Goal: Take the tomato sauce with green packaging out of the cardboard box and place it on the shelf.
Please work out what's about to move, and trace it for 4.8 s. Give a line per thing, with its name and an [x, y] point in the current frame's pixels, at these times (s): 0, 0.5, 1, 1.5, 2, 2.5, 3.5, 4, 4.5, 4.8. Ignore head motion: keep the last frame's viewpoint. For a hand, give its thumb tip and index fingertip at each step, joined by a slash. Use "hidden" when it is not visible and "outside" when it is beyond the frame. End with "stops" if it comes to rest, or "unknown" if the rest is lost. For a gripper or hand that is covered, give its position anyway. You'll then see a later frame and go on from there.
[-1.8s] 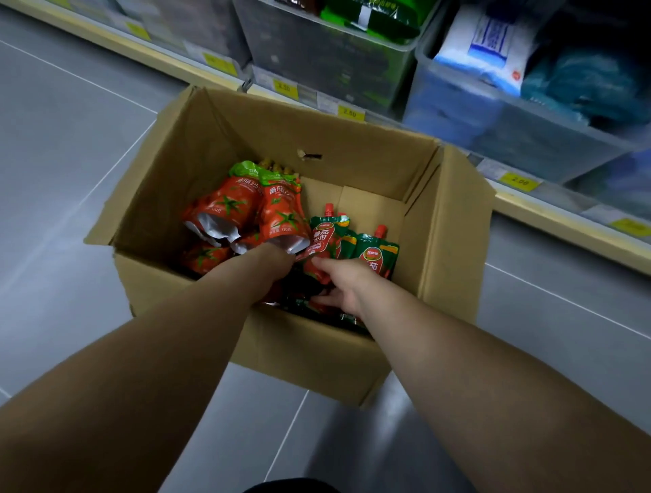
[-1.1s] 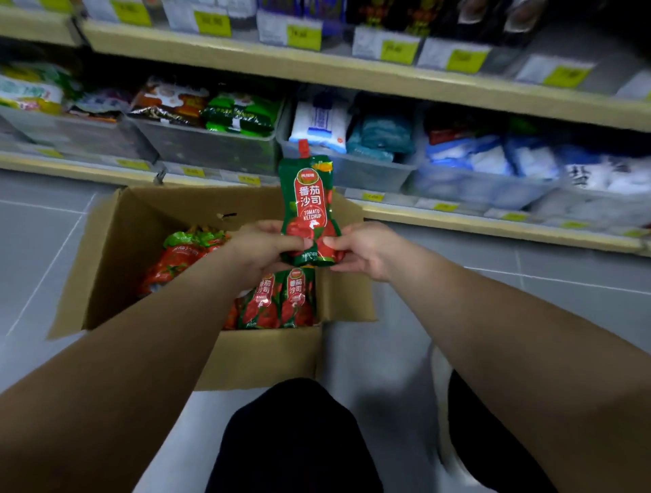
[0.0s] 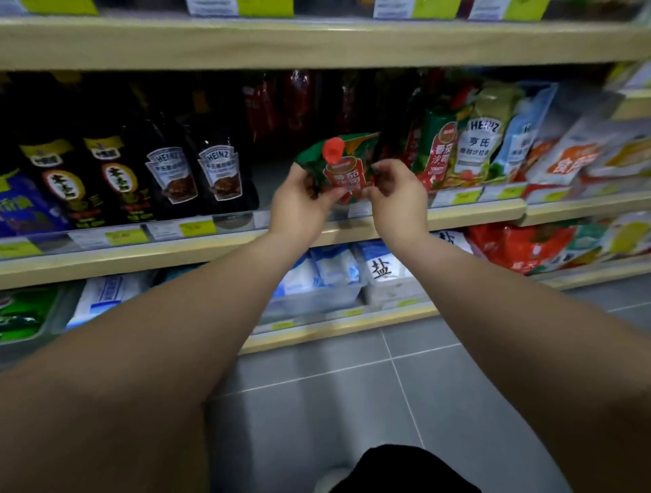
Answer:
green tomato sauce pouch: [342, 170] [358, 153] [362, 146] [359, 140] [366, 139] [361, 150] stops
left hand: [344, 191]/[327, 171] [357, 174]/[333, 162] [353, 188]/[345, 177] [347, 185]/[348, 164] [349, 185]/[353, 161] [247, 288]/[249, 254] outside outside outside outside
right hand: [370, 187]/[371, 167] [376, 184]/[381, 168] [371, 186]/[369, 184] [364, 187]/[360, 170] [367, 188]/[364, 182] [284, 280]/[278, 264] outside outside outside outside

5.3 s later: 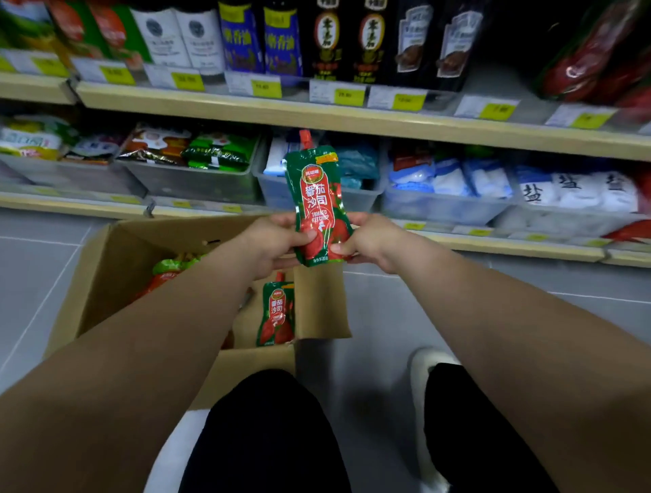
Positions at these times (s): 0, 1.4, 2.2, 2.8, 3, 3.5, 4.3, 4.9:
green tomato sauce pouch: [318, 206] [617, 49] [616, 43] [607, 37] [620, 33] [611, 42] stops
green tomato sauce pouch: [278, 313] [278, 313] [278, 313] [278, 313] [278, 313] [278, 313] [278, 313] [263, 311]
left hand: [318, 236]/[310, 222] [590, 81]/[578, 65] [573, 88]/[571, 81] [552, 88]/[562, 72] [558, 85]/[569, 61] [461, 158]/[467, 138] [255, 312]/[248, 302] [252, 288]/[257, 318]
right hand: [328, 253]/[330, 224] [605, 90]/[620, 74] [602, 94]/[595, 88] [587, 94]/[581, 83] [599, 93]/[592, 87] [501, 172]/[493, 156] [256, 296]/[259, 298] [263, 308]/[271, 314]

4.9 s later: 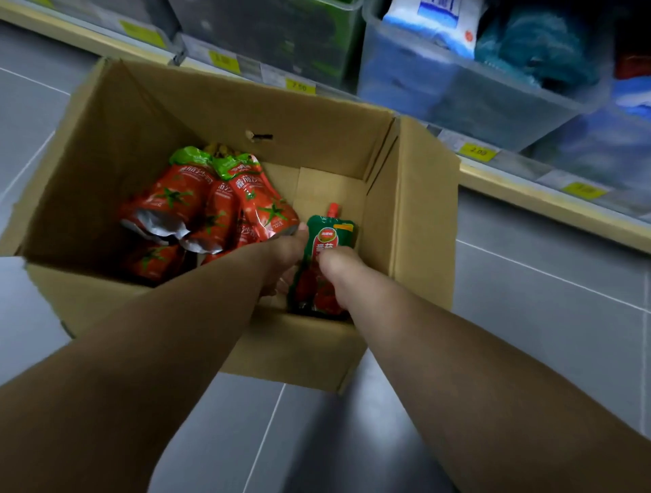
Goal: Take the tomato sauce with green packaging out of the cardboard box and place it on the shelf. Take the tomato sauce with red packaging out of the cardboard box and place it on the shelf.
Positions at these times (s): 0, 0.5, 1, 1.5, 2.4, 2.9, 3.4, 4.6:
green tomato sauce pouch: [323, 264] [313, 247] [395, 153] outside hidden outside outside hidden
left hand: [307, 223]/[301, 264] [308, 241]/[302, 246] [377, 175]/[365, 153] outside outside outside outside [291, 240]/[287, 205]
right hand: [317, 255]/[323, 265] [288, 283]/[317, 247] [377, 245]/[396, 189] outside outside outside outside [381, 235]/[378, 214]

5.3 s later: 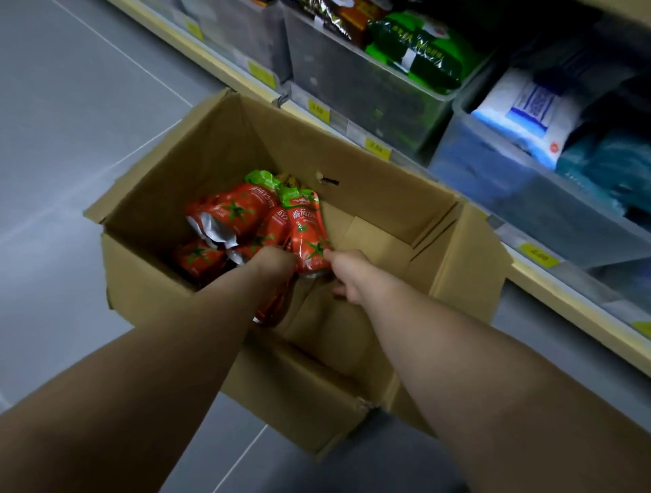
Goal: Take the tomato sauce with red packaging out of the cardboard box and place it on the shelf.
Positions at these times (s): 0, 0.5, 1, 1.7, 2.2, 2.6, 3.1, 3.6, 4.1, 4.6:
red tomato sauce pouch: [307, 234] [310, 238] [319, 225] hidden hidden hidden hidden hidden hidden hidden
left hand: [301, 261]/[301, 259] [305, 245]/[293, 251] [316, 255]/[304, 232] outside unknown
right hand: [322, 252]/[326, 258] [330, 242]/[331, 260] [322, 258]/[337, 250] outside unknown

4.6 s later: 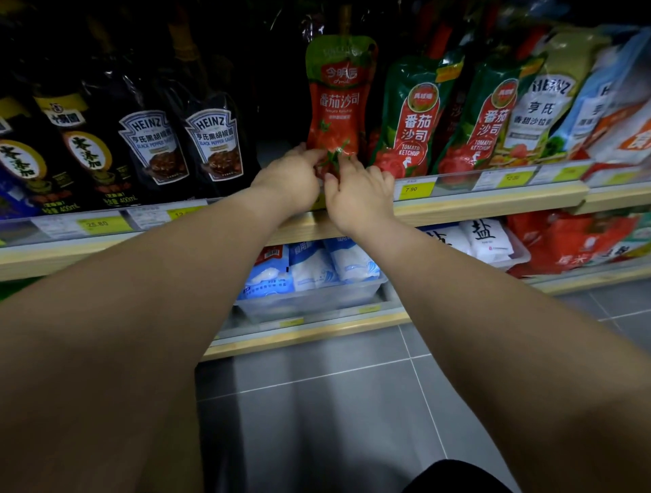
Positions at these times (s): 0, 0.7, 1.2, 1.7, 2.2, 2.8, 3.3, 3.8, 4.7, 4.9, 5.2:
red tomato sauce pouch: outside outside outside outside outside outside [8, 420] [180, 276] [340, 145] [338, 122] [342, 121]
left hand: [321, 171]/[323, 143] [238, 292]/[238, 258] outside outside outside outside [20, 457]/[20, 443] [180, 323]/[162, 294] [327, 172]/[314, 151] [315, 162]/[296, 154] [316, 172]/[313, 163]
right hand: [330, 172]/[342, 154] [278, 289]/[269, 269] outside outside outside outside [51, 465]/[59, 401] [210, 328]/[212, 281] [352, 176]/[360, 156] [353, 161]/[366, 161] [350, 179]/[355, 180]

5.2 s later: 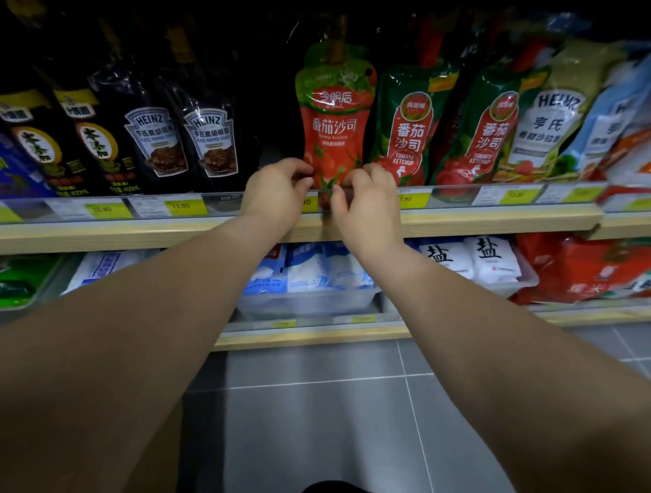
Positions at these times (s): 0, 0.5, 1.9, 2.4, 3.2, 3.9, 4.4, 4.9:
red tomato sauce pouch: outside outside outside outside outside outside [42, 385] [228, 261]
left hand: [309, 175]/[308, 166] [308, 172]/[307, 152] [63, 398]/[77, 362] outside outside outside [35, 426]/[41, 397] [230, 316]/[210, 273]
right hand: [340, 184]/[348, 185] [328, 177]/[337, 171] [104, 387]/[107, 367] outside outside outside/[17, 449] [52, 432]/[86, 384] [248, 315]/[258, 275]

